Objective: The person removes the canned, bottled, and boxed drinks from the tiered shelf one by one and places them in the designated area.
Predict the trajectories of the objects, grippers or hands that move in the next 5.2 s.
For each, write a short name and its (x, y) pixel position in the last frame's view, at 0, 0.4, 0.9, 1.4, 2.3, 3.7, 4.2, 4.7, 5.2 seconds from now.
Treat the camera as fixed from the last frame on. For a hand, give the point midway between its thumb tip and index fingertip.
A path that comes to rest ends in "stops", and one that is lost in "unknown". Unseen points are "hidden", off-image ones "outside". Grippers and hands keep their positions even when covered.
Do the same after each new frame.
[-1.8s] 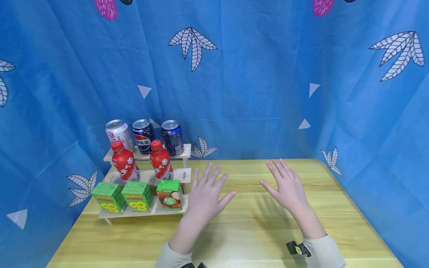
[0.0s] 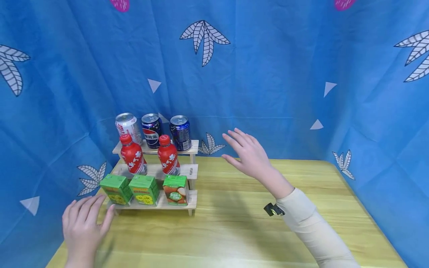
dark blue Pepsi can: (181, 133) (181, 133) (181, 133) (181, 133) (181, 133) (180, 133) (182, 135) (194, 134) (217, 136)
left hand: (110, 200) (114, 205) (122, 207) (125, 209) (127, 212) stops
right hand: (224, 146) (213, 136) (199, 127) unknown

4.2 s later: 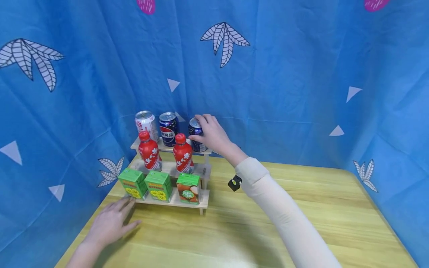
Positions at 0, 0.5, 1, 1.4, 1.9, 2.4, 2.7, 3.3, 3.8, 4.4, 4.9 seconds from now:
dark blue Pepsi can: (197, 135) (209, 135) (232, 138) (253, 143) (272, 152) (287, 160) (294, 166) (304, 176) (310, 182) (314, 186) (314, 187)
right hand: (194, 126) (205, 126) (228, 129) (248, 135) (267, 143) (283, 151) (292, 156) (302, 166) (309, 170) (314, 174) (314, 174)

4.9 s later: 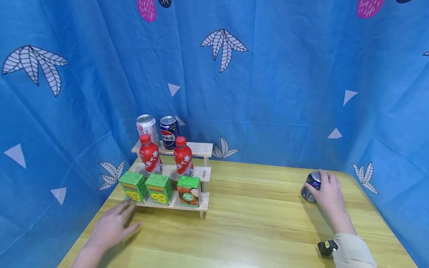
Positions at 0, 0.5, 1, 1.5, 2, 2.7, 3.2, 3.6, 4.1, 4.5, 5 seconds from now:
right hand: (313, 176) (311, 168) (297, 157) (276, 147) (253, 142) (224, 136) (207, 129) (194, 125) (179, 126) (171, 124) (165, 126)

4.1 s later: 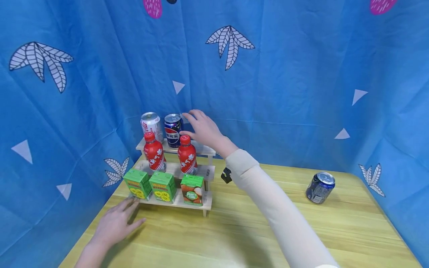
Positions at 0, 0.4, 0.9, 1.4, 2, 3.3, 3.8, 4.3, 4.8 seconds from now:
dark blue Pepsi can: (174, 131) (174, 131) (173, 131) (174, 132) (186, 131) (223, 138) (240, 142) (251, 149) (260, 155)
right hand: (184, 124) (175, 123) (169, 124) (171, 124) (181, 124) (218, 129) (236, 134) (247, 141) (257, 147)

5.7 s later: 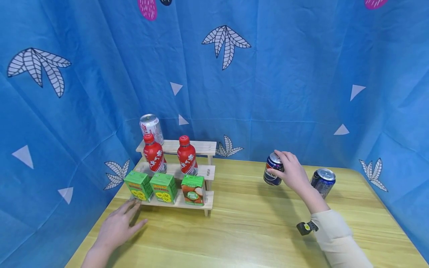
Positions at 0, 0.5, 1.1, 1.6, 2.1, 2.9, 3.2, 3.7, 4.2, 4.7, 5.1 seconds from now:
dark blue Pepsi can: (275, 169) (280, 174) (285, 178) (287, 180) stops
right hand: (272, 160) (277, 165) (282, 168) (285, 170) (287, 171) (281, 158) (271, 149) (249, 140) (222, 137) (194, 141) (169, 138)

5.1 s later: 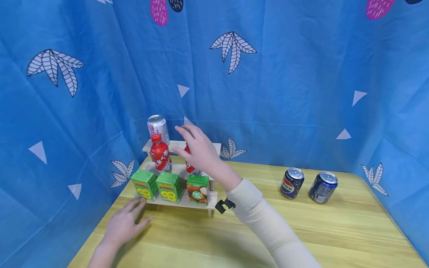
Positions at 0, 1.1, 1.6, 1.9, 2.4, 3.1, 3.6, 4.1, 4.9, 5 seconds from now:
silver Diet Coke can: (159, 130) (159, 130) (159, 130) (159, 130) (158, 130) (159, 130) (163, 129) (172, 128) (192, 126) (194, 126)
right hand: (177, 138) (155, 117) (153, 115) (152, 118) (155, 123) (156, 123) (159, 122) (166, 120) (186, 118) (188, 118)

